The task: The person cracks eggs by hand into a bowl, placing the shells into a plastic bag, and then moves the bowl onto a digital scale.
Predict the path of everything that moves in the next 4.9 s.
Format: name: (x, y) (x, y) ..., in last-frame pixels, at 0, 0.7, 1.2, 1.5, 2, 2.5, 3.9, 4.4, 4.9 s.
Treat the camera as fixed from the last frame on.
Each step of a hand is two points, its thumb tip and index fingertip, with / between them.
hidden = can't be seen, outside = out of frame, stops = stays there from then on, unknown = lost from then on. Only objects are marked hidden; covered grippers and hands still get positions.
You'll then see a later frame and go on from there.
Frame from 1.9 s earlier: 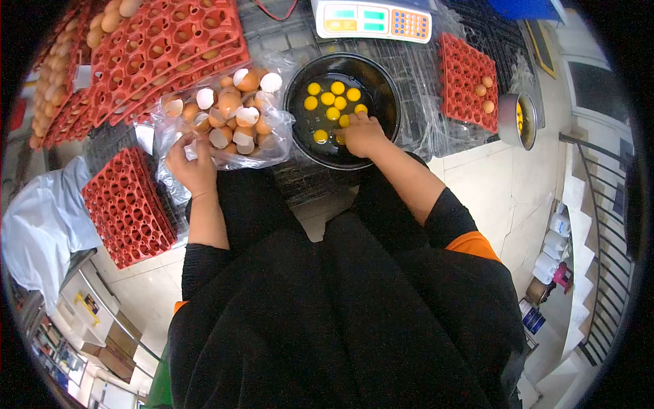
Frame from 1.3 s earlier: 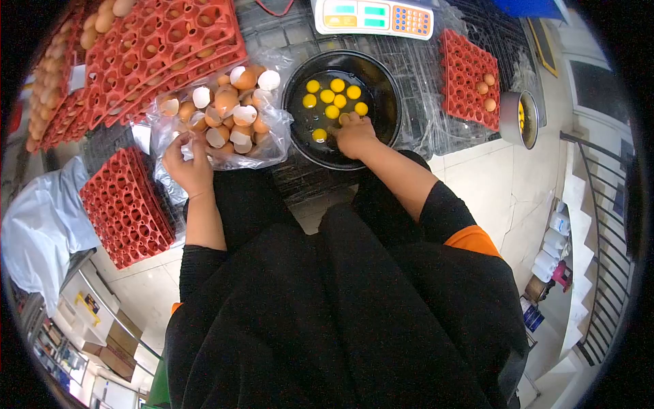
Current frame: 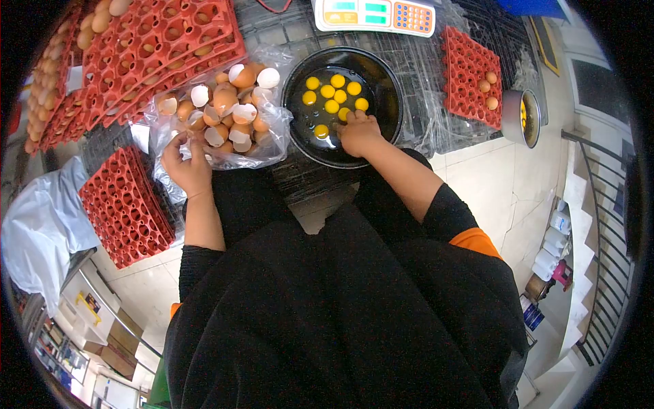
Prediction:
left hand: (194, 137)/(187, 135) (194, 138)/(187, 135) (194, 137)/(187, 135) (194, 137)/(187, 135) (194, 137)/(187, 135) (196, 136)/(187, 135) (193, 137)/(184, 136) (191, 139)/(184, 139) (184, 152)/(176, 151)
right hand: (346, 136)/(339, 128) (345, 136)/(336, 128) (344, 136)/(334, 128) (344, 136)/(335, 128) (343, 136)/(334, 129) (341, 134)/(334, 127) (343, 157)/(338, 159) (329, 157)/(329, 154) (253, 169)/(255, 162)

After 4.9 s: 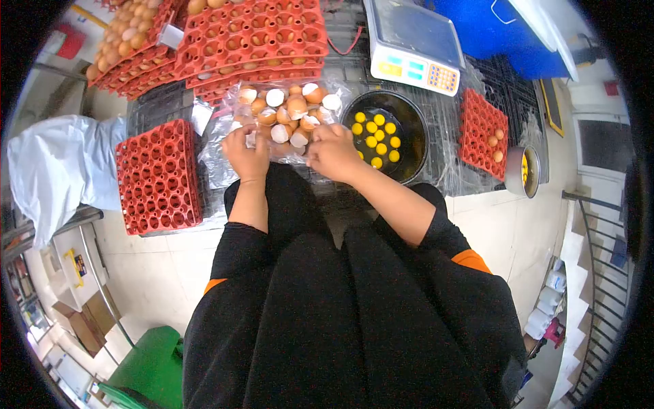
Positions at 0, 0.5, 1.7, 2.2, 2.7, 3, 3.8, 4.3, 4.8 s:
brown egg: outside outside (421, 172) (424, 147) (401, 145) (392, 141) (386, 137) (416, 127) hidden
left hand: (259, 133)/(253, 129) (259, 131)/(254, 127) (376, 197)/(379, 162) (407, 168)/(414, 135) (399, 153)/(407, 138) (396, 148)/(396, 134) (391, 142)/(390, 130) (343, 101)/(330, 82) (246, 129)/(236, 124)
right hand: (312, 164)/(316, 158) (288, 7)/(305, 4) (415, 182)/(419, 163) (423, 150)/(417, 136) (409, 137)/(400, 139) (397, 136)/(389, 137) (389, 135)/(382, 134) (400, 129)/(409, 117) (254, 54)/(264, 36)

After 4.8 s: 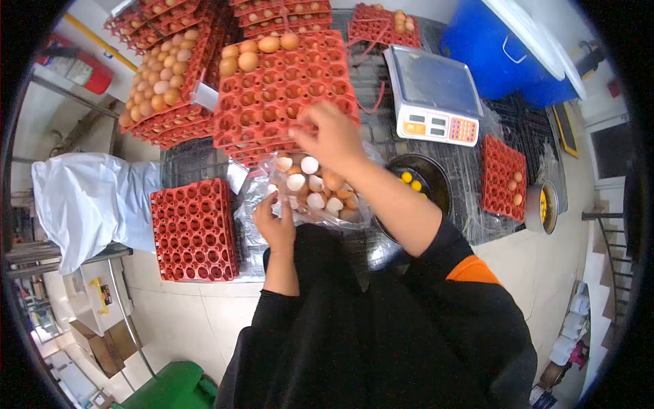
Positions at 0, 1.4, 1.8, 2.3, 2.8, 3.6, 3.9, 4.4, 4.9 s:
brown egg: (248, 61) (444, 234) (446, 221) (425, 203) (434, 188) hidden hidden hidden hidden
brown egg: (228, 66) (228, 66) (228, 66) (228, 66) (228, 66) (227, 67) (232, 64) (449, 217) (450, 218)
left hand: (285, 200)/(276, 194) (390, 228)/(393, 209) (436, 231)/(446, 206) (418, 209)/(424, 193) (402, 184)/(403, 166) (275, 216)/(260, 211) (274, 212)/(261, 208) (292, 210)/(277, 204) (399, 222)/(397, 204)
right hand: (295, 136)/(302, 116) (439, 242)/(444, 226) (448, 214)/(441, 208) (426, 197)/(418, 197) (420, 189)/(422, 177) (227, 77)/(223, 61) (223, 72)/(223, 54) (440, 220)/(452, 206) (447, 223)/(451, 208)

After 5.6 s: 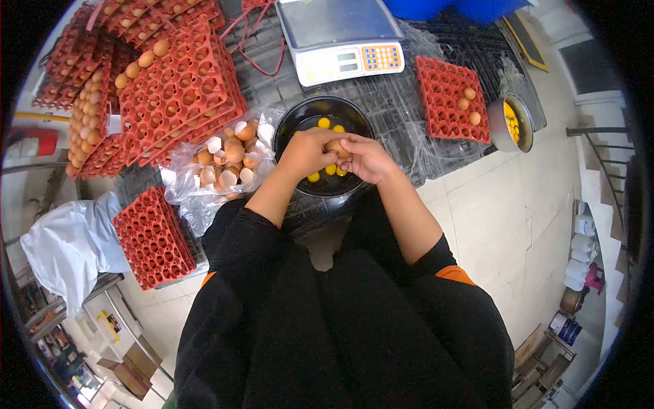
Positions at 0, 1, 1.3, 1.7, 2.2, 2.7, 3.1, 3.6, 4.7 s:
brown egg: (338, 148) (245, 158) hidden hidden hidden hidden hidden hidden hidden
brown egg: (160, 48) (160, 48) (160, 48) (161, 48) (306, 98) (364, 166) (340, 141) (327, 139) (270, 147)
left hand: (337, 155)/(345, 134) (217, 172)/(207, 165) (196, 199)/(190, 194) (202, 191)/(192, 190) (205, 192)/(202, 192) (281, 176)/(276, 169) (336, 151)/(340, 127) (327, 146)/(330, 127) (215, 169)/(202, 163)
right hand: (344, 139)/(332, 140) (241, 172)/(248, 143) (173, 115)/(181, 98) (154, 56)/(151, 45) (292, 110)/(299, 86) (362, 171)/(361, 153) (340, 131)/(334, 133) (327, 130)/(322, 134) (256, 158)/(269, 137)

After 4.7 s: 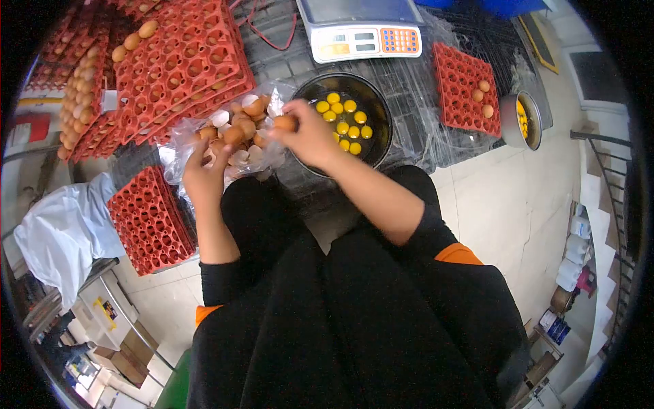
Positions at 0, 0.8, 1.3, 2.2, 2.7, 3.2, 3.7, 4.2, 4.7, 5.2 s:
brown egg: (147, 30) (148, 29) (341, 74) (346, 151) (336, 142) (343, 133) (315, 130) hidden hidden hidden
brown egg: (132, 42) (132, 42) (132, 42) (132, 42) (132, 42) (132, 42) (132, 42) (132, 42) (135, 39) (292, 75)
left hand: (223, 146)/(208, 139) (198, 172)/(188, 172) (205, 170)/(192, 170) (351, 164)/(357, 139) (338, 148)/(346, 130) (327, 140)/(332, 125) (230, 141)/(216, 124) (215, 158)/(203, 148) (205, 160)/(193, 151) (208, 154)/(198, 148)
right hand: (270, 135)/(285, 113) (144, 37)/(136, 27) (325, 78)/(326, 69) (352, 145)/(342, 141) (340, 134)/(333, 137) (338, 137)/(341, 127) (305, 136)/(320, 121) (200, 114)/(202, 102) (132, 51)/(128, 37) (275, 86)/(288, 61)

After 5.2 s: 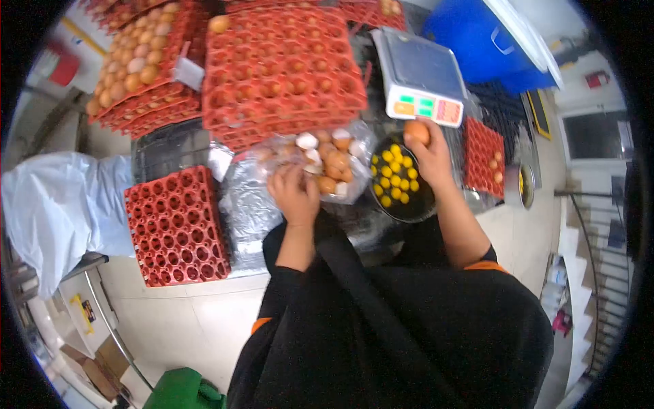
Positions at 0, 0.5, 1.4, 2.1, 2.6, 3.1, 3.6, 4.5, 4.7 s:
brown egg: (416, 133) (439, 200) (419, 187) (429, 176) (332, 180) hidden hidden hidden hidden
brown egg: (220, 24) (220, 24) (220, 24) (220, 24) (220, 24) (214, 24) (273, 19) (443, 190) (434, 185)
left hand: (308, 174)/(301, 165) (387, 188)/(389, 176) (422, 192)/(428, 176) (403, 171)/(404, 162) (291, 194)/(280, 180) (292, 186)/(275, 176) (296, 188)/(284, 181) (435, 197)/(441, 177) (438, 194)/(447, 177)
right hand: (406, 138)/(416, 120) (436, 205)/(440, 191) (426, 178)/(415, 180) (418, 181)/(422, 165) (328, 181)/(340, 160) (209, 35)/(212, 13) (271, 7)/(267, 2) (446, 197)/(447, 180) (451, 181)/(439, 174)

